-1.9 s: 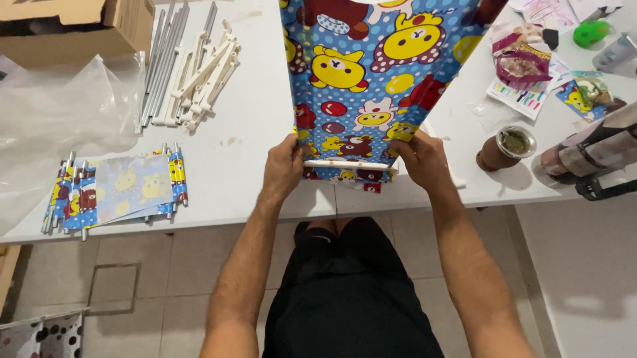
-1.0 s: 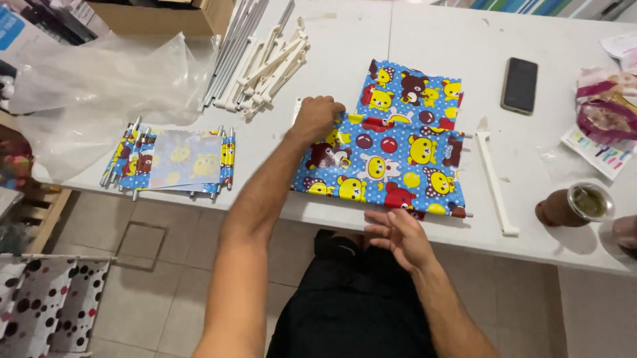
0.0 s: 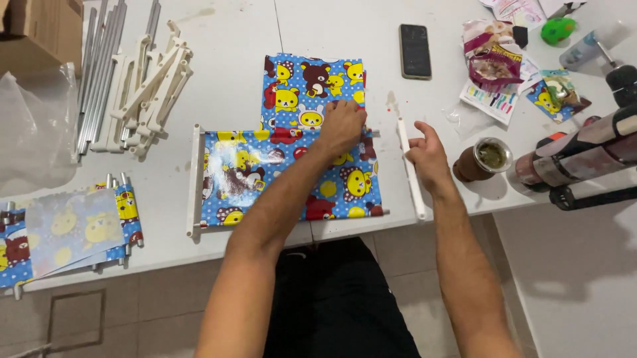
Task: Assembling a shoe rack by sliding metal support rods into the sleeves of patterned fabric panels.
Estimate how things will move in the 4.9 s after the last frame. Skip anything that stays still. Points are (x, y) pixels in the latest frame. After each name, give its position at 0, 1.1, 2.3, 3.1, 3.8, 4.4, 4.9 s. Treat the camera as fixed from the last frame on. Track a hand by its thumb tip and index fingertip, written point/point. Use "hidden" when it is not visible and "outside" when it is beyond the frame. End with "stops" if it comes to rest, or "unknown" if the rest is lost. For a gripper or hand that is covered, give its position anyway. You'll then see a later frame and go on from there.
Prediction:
bear-print fabric shelf with rods: (284, 177) (280, 178) (281, 171) (268, 182) (263, 183) (269, 172) (272, 175)
white plastic side bracket: (411, 169) (395, 175) (380, 160) (373, 178) (366, 178) (369, 179) (371, 176)
left hand: (364, 120)/(360, 120) (360, 128)/(358, 134) (383, 205)/(379, 195) (372, 219)/(371, 205) (371, 210)/(367, 206) (365, 209)/(367, 196) (365, 213)/(369, 210)
right hand: (411, 156)/(418, 125) (388, 136)/(383, 113) (381, 162)/(398, 132) (375, 186)/(378, 168) (372, 187)/(378, 171) (370, 187)/(378, 176) (362, 192)/(381, 169)

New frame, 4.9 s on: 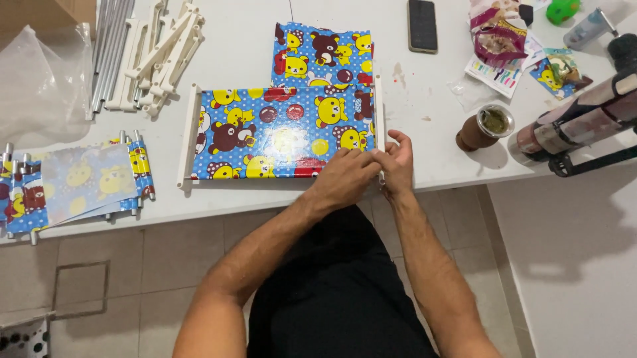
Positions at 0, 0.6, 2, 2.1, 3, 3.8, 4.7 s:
bear-print fabric shelf with rods: (284, 133) (311, 135) (322, 159) (321, 160) (318, 159) (303, 78) outside
white plastic side bracket: (380, 129) (421, 120) (461, 147) (460, 145) (434, 158) (400, 70) outside
left hand: (371, 175)/(376, 172) (178, 153)/(206, 165) (119, 92)/(152, 114) (114, 95)/(147, 117) (146, 121)/(159, 135) (207, 119)/(216, 133) (242, 12)/outside
right hand: (369, 151)/(389, 132) (431, 131)/(415, 121) (559, 85)/(474, 101) (543, 76)/(472, 104) (475, 109)/(468, 125) (429, 124)/(424, 118) (397, 137)/(404, 130)

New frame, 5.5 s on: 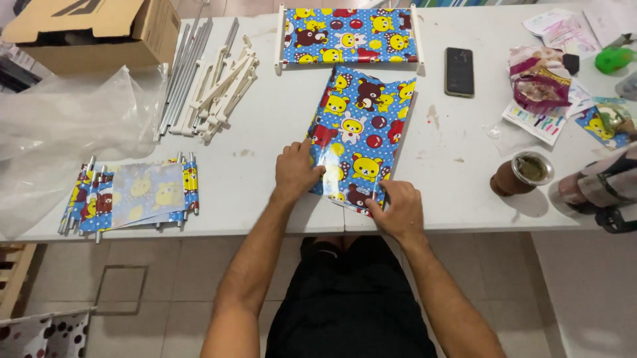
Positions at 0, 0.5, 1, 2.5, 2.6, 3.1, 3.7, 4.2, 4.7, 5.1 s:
stack of bear-print fabric panels: (358, 137) (366, 158) (344, 159) (331, 157) (332, 157) (335, 122) stops
bear-print fabric panel with white back: (358, 134) (361, 145) (342, 153) (332, 149) (333, 149) (342, 84) (337, 166) (334, 164) (329, 162) (329, 166)
pair of white plastic side brackets: hidden hidden hidden hidden hidden hidden hidden (230, 81) (221, 90) (327, 167)
left hand: (325, 170)/(310, 142) (320, 167)/(303, 153) (282, 143)/(285, 138) (300, 132)/(305, 115) (300, 130)/(304, 117) (304, 101)/(307, 101) (271, 132)/(263, 121) (224, 120)/(217, 113) (223, 126)/(227, 128) (315, 214)/(325, 213)
right hand: (365, 202)/(380, 185) (374, 203)/(386, 186) (380, 200)/(391, 187) (373, 201)/(383, 191) (373, 202)/(382, 192) (385, 195)/(402, 176) (401, 188)/(400, 177) (398, 192)/(400, 180) (399, 197)/(400, 176) (380, 203)/(377, 189)

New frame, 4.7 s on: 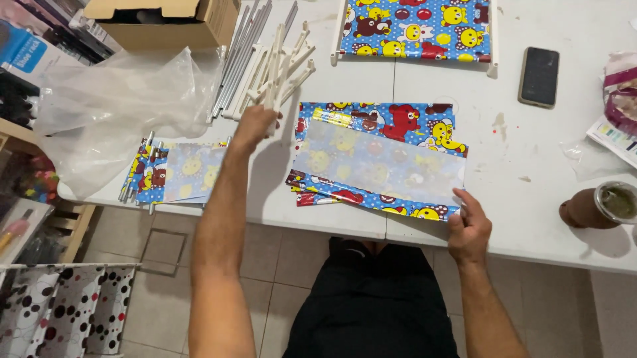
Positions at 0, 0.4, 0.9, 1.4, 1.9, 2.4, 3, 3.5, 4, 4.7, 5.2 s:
pair of white plastic side brackets: (276, 80) (376, 171) (469, 206) (508, 187) stops
silver metal rod: hidden hidden hidden hidden hidden hidden hidden (236, 51) (351, 124) (342, 120) (379, 135)
silver metal rod: hidden hidden hidden hidden hidden hidden hidden (243, 52) (372, 135) (457, 175) (471, 200)
left hand: (275, 117)/(277, 118) (359, 220)/(368, 220) (437, 269)/(436, 267) (369, 208)/(370, 200) (266, 118)/(256, 114) (224, 109)/(225, 104) (232, 112)/(227, 109) (230, 107)/(223, 107) (317, 202)/(332, 207) (357, 232)/(365, 229) (370, 244)/(379, 243)
right hand: (453, 215)/(454, 191) (429, 218)/(427, 203) (447, 231)/(443, 223) (502, 209)/(524, 187) (416, 212)/(434, 186) (412, 211)/(426, 192) (412, 213)/(428, 193) (413, 213)/(428, 193) (393, 219)/(395, 197) (431, 243)/(421, 260) (438, 247)/(420, 258)

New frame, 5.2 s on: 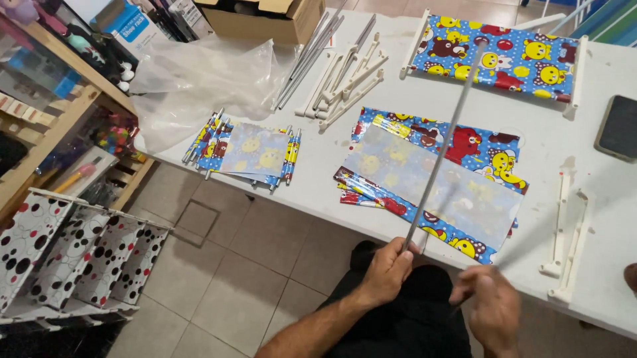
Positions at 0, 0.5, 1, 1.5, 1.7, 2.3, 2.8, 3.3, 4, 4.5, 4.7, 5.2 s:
bear-print fabric panel with white back: (430, 189) (430, 189) (430, 189) (430, 189) (430, 189) (430, 189) (430, 189) (430, 189) (430, 189) (430, 189) (430, 189) (418, 184)
silver metal rod: (443, 149) (402, 173) (422, 182) (416, 184) (416, 190) (420, 199) (416, 209) (414, 206) (453, 141) (468, 124) (471, 123) (473, 119)
silver metal rod: (527, 234) (499, 216) (453, 236) (454, 235) (454, 231) (434, 240) (442, 250) (436, 255) (477, 232) (516, 247) (527, 238) (561, 246)
left hand: (409, 253)/(418, 255) (402, 253)/(411, 254) (405, 267)/(412, 269) (403, 266)/(411, 269) (403, 267)/(410, 270) (408, 268)/(414, 272) (399, 284)/(408, 288) (398, 277)/(407, 280) (395, 204)/(389, 206) (406, 110)/(406, 112) (404, 112)/(415, 106) (505, 181)/(512, 184)
right hand: (480, 273)/(457, 280) (467, 264)/(448, 271) (450, 270)/(436, 284) (453, 265)/(437, 278) (445, 272)/(431, 285) (437, 274)/(427, 290) (442, 278)/(431, 294) (438, 282)/(429, 296) (476, 274)/(463, 263) (504, 290)/(492, 279) (519, 280)/(501, 270) (549, 292)/(531, 275)

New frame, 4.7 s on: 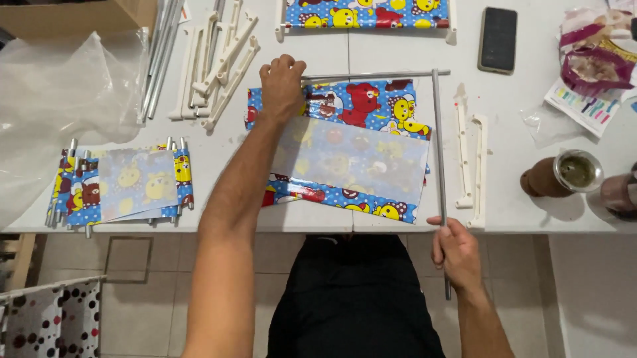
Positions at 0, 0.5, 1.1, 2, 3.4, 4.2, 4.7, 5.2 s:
bear-print fabric panel with white back: (343, 159) (334, 158) (331, 169) (308, 178) (312, 182) (311, 177) (312, 151) (314, 148)
silver metal rod: (441, 184) (469, 184) (475, 204) (469, 241) (443, 203) (412, 144) hidden hidden
left hand: (294, 82)/(302, 72) (411, 128)/(418, 128) (408, 156)/(413, 151) (390, 174)/(397, 163) (399, 182)/(401, 175) (397, 138)/(408, 139) (388, 109)/(388, 103) (341, 56)/(344, 62)
right hand: (444, 226)/(427, 220) (469, 232)/(452, 220) (496, 255)/(491, 242) (499, 278)/(496, 267) (451, 209)/(453, 200) (413, 151)/(416, 132) (427, 188)/(440, 151) unknown

